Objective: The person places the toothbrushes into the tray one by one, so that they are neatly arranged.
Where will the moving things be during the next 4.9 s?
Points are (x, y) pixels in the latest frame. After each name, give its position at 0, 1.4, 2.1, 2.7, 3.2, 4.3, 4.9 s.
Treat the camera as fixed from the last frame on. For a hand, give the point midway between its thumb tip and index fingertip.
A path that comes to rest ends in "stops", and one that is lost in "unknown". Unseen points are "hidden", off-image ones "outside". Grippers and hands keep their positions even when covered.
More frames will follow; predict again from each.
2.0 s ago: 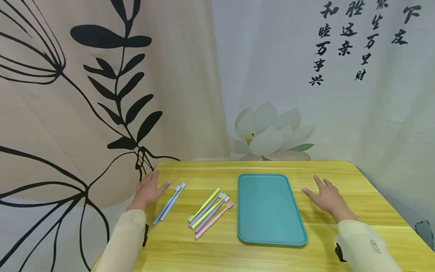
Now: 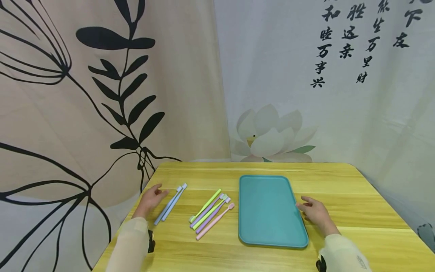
light blue toothbrush: (168, 206) (168, 206) (168, 206) (168, 205) (169, 204) (176, 183) (203, 178)
left hand: (161, 187) (163, 200) (163, 202) (163, 204) (165, 204) (172, 185) (200, 180)
right hand: (295, 200) (294, 209) stops

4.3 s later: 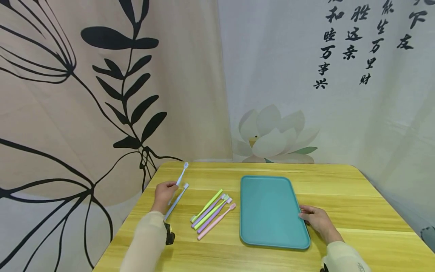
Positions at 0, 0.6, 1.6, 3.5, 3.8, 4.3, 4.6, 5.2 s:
light blue toothbrush: (178, 183) (205, 178) (253, 189) hidden (286, 213) stops
left hand: (173, 184) (201, 180) (250, 191) unknown

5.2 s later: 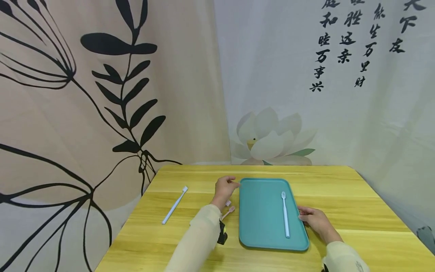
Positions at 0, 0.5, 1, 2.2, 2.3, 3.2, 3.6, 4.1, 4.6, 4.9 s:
left hand: (234, 181) (214, 175) (192, 175) (168, 191) (168, 193) (170, 201) (171, 203) stops

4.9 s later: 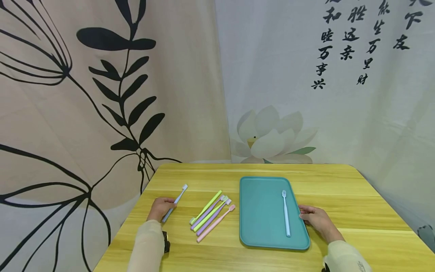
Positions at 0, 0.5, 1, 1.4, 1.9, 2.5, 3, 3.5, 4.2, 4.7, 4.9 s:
light blue toothbrush: (175, 203) (176, 202) (176, 200) (178, 192) (186, 186) (202, 182) (217, 183) (231, 188) (248, 193) (259, 198) (264, 201)
left hand: (172, 204) (172, 203) (172, 200) (174, 192) (183, 187) (199, 183) (214, 184) (229, 187) (246, 192) (256, 198) (261, 201)

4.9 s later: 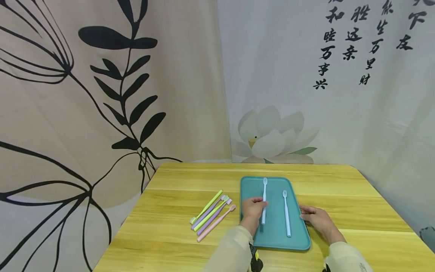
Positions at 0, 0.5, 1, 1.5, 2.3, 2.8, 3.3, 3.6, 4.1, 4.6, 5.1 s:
light blue toothbrush: (264, 201) (274, 207) (276, 210) (277, 214) stops
left hand: (262, 201) (272, 207) (275, 210) (275, 213) (275, 215) (270, 209) (258, 195) (250, 187) (225, 179) (208, 182) (203, 192)

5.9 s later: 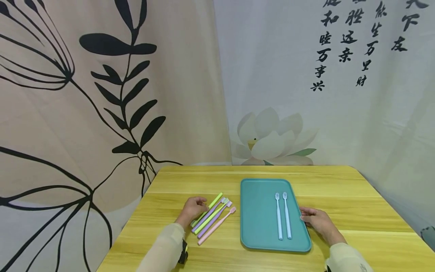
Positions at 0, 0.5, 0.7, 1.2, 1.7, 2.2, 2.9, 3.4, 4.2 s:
lime green toothbrush: (207, 209) (205, 208) (202, 207) (200, 207) (197, 205) (195, 206) (195, 199) (197, 195) (197, 194)
left hand: (204, 205) (201, 204) (199, 204) (197, 205) (187, 199) (178, 204) (180, 198) (189, 191) (192, 192)

